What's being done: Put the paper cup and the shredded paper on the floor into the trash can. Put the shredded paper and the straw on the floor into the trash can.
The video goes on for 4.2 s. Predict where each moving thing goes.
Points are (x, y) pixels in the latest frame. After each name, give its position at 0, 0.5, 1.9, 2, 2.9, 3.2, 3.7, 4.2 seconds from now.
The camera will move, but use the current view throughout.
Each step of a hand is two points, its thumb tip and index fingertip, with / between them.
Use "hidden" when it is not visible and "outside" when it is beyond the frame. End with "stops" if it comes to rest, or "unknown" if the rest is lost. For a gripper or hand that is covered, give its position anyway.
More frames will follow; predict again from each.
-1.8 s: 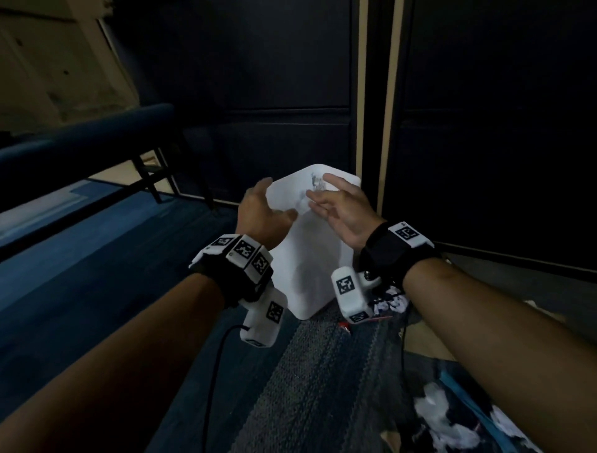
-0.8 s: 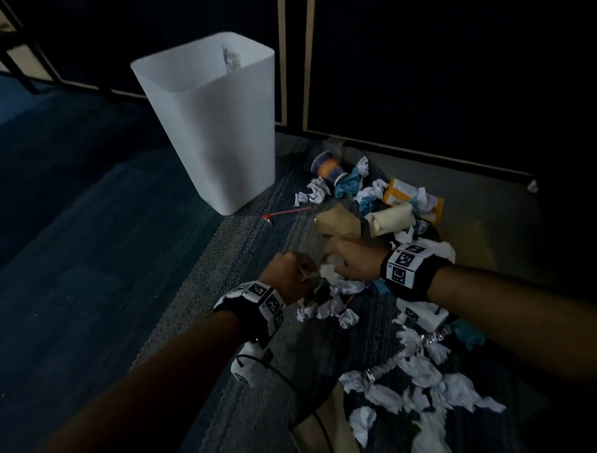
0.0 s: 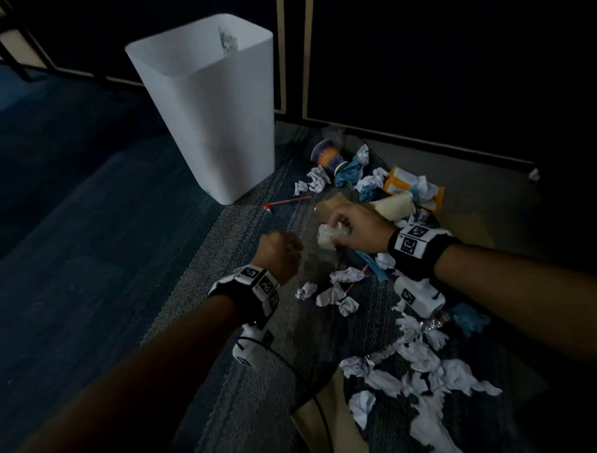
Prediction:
crumpled white tissue: (329, 235) (281, 147) hidden hidden hidden hidden hidden hidden
small crumpled white paper: (306, 291) (306, 291) (306, 291) (306, 291) hidden hidden (217, 142) outside
crumpled white paper: (348, 275) (348, 275) (348, 275) (348, 275) (337, 262) (327, 238) (267, 144) (219, 7)
left hand: (290, 253)/(300, 254) (230, 162)/(230, 155) (240, 161)/(242, 156) (260, 204)/(268, 203) (312, 308)/(313, 298) (286, 265)/(304, 263) (234, 159)/(241, 151) (201, 81)/(166, 27)
right hand: (331, 238)/(333, 228) (284, 152)/(295, 142) (281, 174)/(277, 152) (304, 206)/(301, 193) (354, 288)/(357, 281) (334, 250)/(344, 249) (276, 153)/(276, 148) (218, 50)/(220, 28)

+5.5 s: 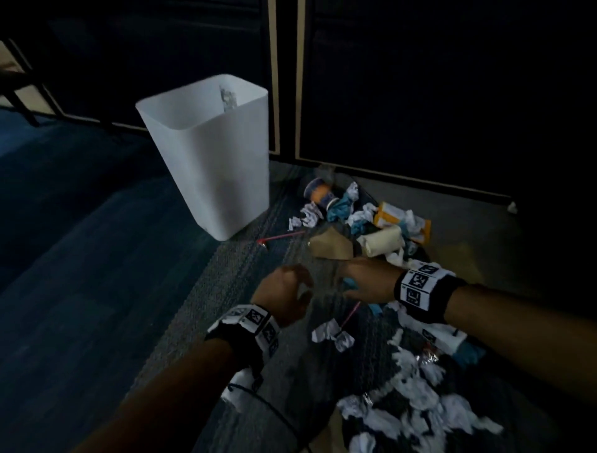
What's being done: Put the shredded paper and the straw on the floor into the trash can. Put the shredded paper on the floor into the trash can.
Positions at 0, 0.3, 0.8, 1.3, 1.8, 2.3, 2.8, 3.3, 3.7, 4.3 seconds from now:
crumpled white paper: (326, 331) (326, 331) (326, 327) (282, 256) (195, 112) hidden hidden hidden hidden hidden
red straw: (351, 314) (351, 314) (345, 317) (309, 241) (252, 138) (217, 93) hidden hidden hidden hidden
crumpled white paper: (404, 361) (404, 361) (404, 361) (404, 361) (404, 361) (404, 361) (404, 361) (404, 361) (402, 351) (402, 337)
left hand: (309, 293)/(309, 290) (324, 334)/(328, 327) (323, 337)/(319, 329) (281, 262)/(275, 273) (199, 143)/(201, 131) (212, 166)/(193, 122) (215, 176)/(189, 116) (301, 251)/(297, 249) (347, 360)/(365, 341) (354, 341)/(355, 338)
right hand: (341, 295)/(345, 283) (362, 312)/(366, 313) (351, 311)/(355, 311) (323, 251)/(326, 252) (259, 147)/(252, 143) (222, 100)/(217, 92) (258, 128)/(250, 112) (347, 277)/(344, 276) (400, 365)/(391, 348) (395, 346)/(388, 326)

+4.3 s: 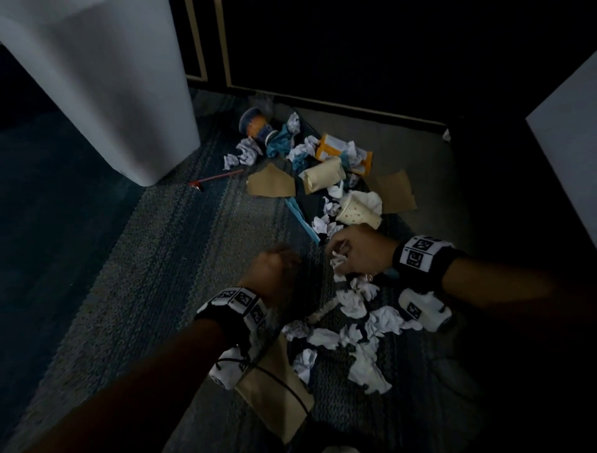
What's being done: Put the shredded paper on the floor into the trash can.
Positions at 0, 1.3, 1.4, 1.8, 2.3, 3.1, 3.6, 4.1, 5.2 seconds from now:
crumpled white paper: (339, 263) outside hidden hidden hidden hidden hidden hidden hidden
crumpled white paper: (296, 330) (296, 330) (296, 330) (296, 330) (296, 330) (299, 319) (255, 204) (79, 1) hidden
crumpled white paper: (351, 303) (351, 303) (351, 303) (351, 303) (351, 303) (346, 291) (288, 196) (159, 12) hidden
left hand: (294, 273)/(296, 269) (40, 15)/outside (39, 14)/outside (148, 108)/(155, 99) (271, 268)/(275, 269) (294, 312)/(298, 310) (252, 214)/(247, 215) (93, 21)/(82, 25) (176, 151)/(182, 151)
right hand: (332, 272)/(327, 255) outside outside (206, 100)/(205, 93) (309, 233)/(307, 232) (343, 286)/(339, 276) (294, 185)/(300, 183) (181, 15)/(192, 17) (246, 138)/(250, 144)

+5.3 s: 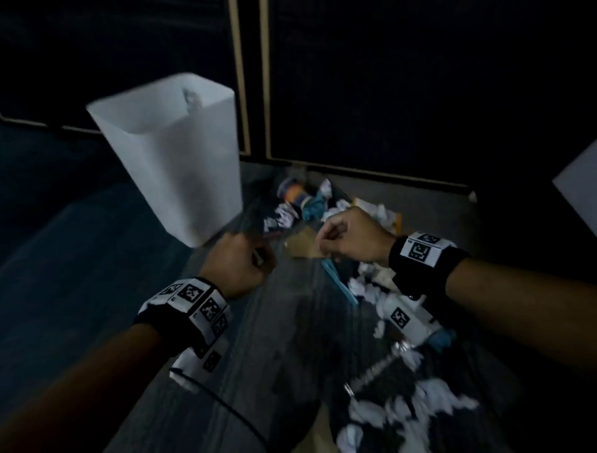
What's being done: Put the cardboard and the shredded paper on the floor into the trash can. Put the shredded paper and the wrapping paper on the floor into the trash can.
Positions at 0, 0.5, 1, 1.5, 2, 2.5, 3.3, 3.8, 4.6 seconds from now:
brown cardboard piece: (317, 434) (317, 434) outside (279, 344) (189, 183) (84, 65) hidden hidden hidden
crumpled white paper: (368, 412) (368, 412) (355, 378) (311, 290) (241, 166) (178, 70) hidden hidden hidden
long shiny wrapper: (377, 368) (377, 368) (377, 368) (377, 368) (377, 368) (377, 368) (377, 368) (377, 368) (392, 357)
left hand: (267, 263)/(271, 265) (337, 408)/(326, 395) (317, 416)/(316, 412) (269, 302)/(281, 300) (187, 181)/(195, 175) (168, 135)/(138, 89) (204, 164)/(184, 110) (341, 328)/(340, 310) (368, 372)/(368, 350)
right hand: (321, 244)/(324, 248) (380, 401)/(379, 399) (369, 400)/(372, 400) (321, 311)/(317, 304) (251, 199)/(241, 179) (201, 126)/(183, 86) (290, 209)/(279, 173) (387, 310)/(375, 295) (400, 334)/(379, 315)

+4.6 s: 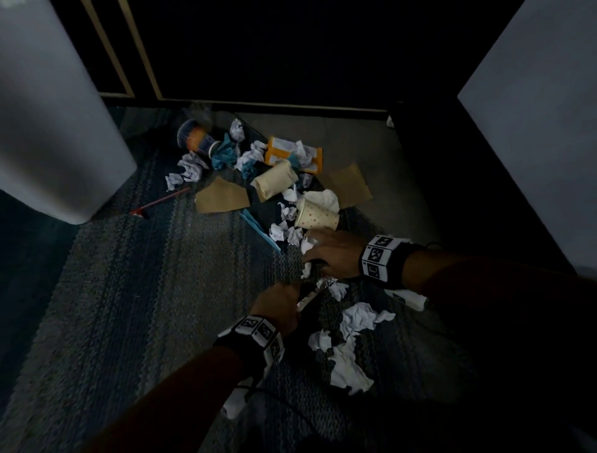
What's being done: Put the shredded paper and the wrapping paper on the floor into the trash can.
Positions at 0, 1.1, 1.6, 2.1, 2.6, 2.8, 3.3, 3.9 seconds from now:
long shiny wrapper: (312, 294) (329, 273) (201, 190) outside outside outside outside outside
crumpled white paper: (309, 245) (326, 233) (247, 163) (4, 30) outside outside hidden hidden
left hand: (298, 312)/(297, 291) (317, 292)/(324, 268) (210, 205)/(211, 201) outside outside outside outside (272, 291)/(275, 262)
right hand: (324, 269)/(304, 256) (326, 235)/(311, 228) (239, 178)/(224, 152) outside outside outside (76, 111)/(50, 50) (313, 257)/(305, 248)

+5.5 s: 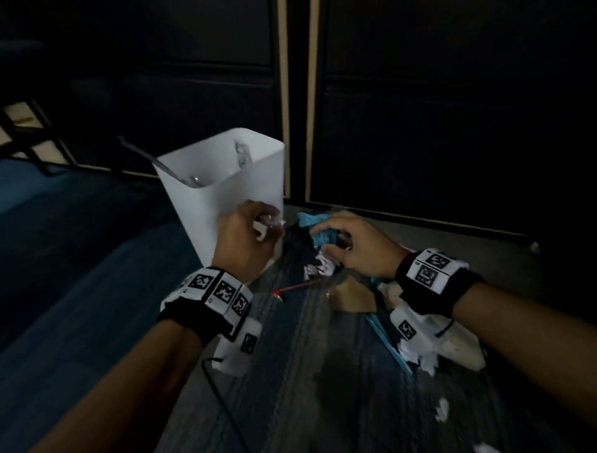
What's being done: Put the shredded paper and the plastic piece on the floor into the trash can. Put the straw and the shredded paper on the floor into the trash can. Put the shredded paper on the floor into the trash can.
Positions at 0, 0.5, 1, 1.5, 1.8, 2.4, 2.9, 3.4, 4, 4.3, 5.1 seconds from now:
crumpled blue plastic piece: (320, 230) (238, 132) (237, 153) (236, 172) stops
small red foil scrap: (277, 294) (277, 294) (277, 294) (276, 289) (278, 250) hidden hidden hidden hidden hidden hidden
thin red straw: (299, 285) (299, 285) (299, 285) (299, 285) (299, 285) (299, 285) (299, 285) (286, 289) (257, 132) (216, 121) (207, 161)
left hand: (278, 227)/(280, 215) (216, 161)/(208, 139) (235, 167)/(210, 201) (241, 179)/(207, 197) (242, 179)/(204, 199) (240, 190)/(204, 196) (241, 192)/(205, 192) (242, 189)/(206, 189) (242, 186)/(206, 193) stops
right hand: (320, 249)/(311, 233) (236, 153)/(227, 135) (273, 239)/(274, 239) (279, 288)/(272, 281) (277, 249)/(274, 246) (263, 135)/(260, 134) (294, 275)/(294, 273) (302, 291)/(301, 286) (270, 151)/(273, 155) (232, 130)/(235, 133) (309, 268)/(305, 255)

